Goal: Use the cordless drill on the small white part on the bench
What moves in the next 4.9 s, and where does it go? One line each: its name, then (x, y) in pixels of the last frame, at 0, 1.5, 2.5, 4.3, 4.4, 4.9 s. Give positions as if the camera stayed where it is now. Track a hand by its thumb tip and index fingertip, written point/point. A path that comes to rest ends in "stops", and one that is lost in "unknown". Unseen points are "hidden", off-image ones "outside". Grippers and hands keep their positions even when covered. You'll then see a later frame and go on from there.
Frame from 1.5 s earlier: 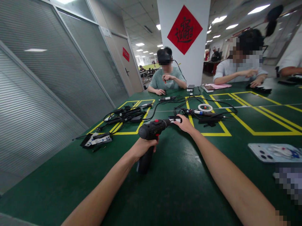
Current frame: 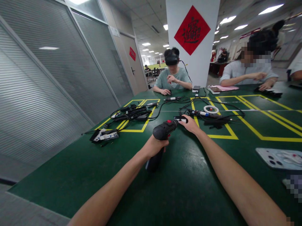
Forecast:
black and red cordless drill: (162, 134) (162, 133) (161, 133) (172, 153) (176, 162) (180, 169)
left hand: (169, 143)/(172, 137) (170, 143)/(171, 137) (169, 142)/(171, 136) (172, 156)/(174, 147) (174, 165)/(178, 151) (175, 172)/(182, 157)

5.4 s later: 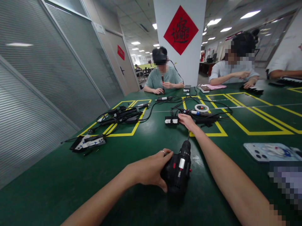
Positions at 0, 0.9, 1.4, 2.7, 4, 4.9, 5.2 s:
black and red cordless drill: (175, 172) (176, 171) (166, 157) (151, 142) (152, 141) stops
left hand: (169, 189)/(176, 151) (170, 178)/(178, 154) (161, 164)/(164, 145) (155, 151)/(155, 155) (156, 149)/(158, 148) (158, 153)/(161, 146) (157, 153)/(160, 147)
right hand: (179, 116)/(177, 114) (178, 118)/(177, 115) (178, 116)/(177, 115) (173, 120)/(175, 116) stops

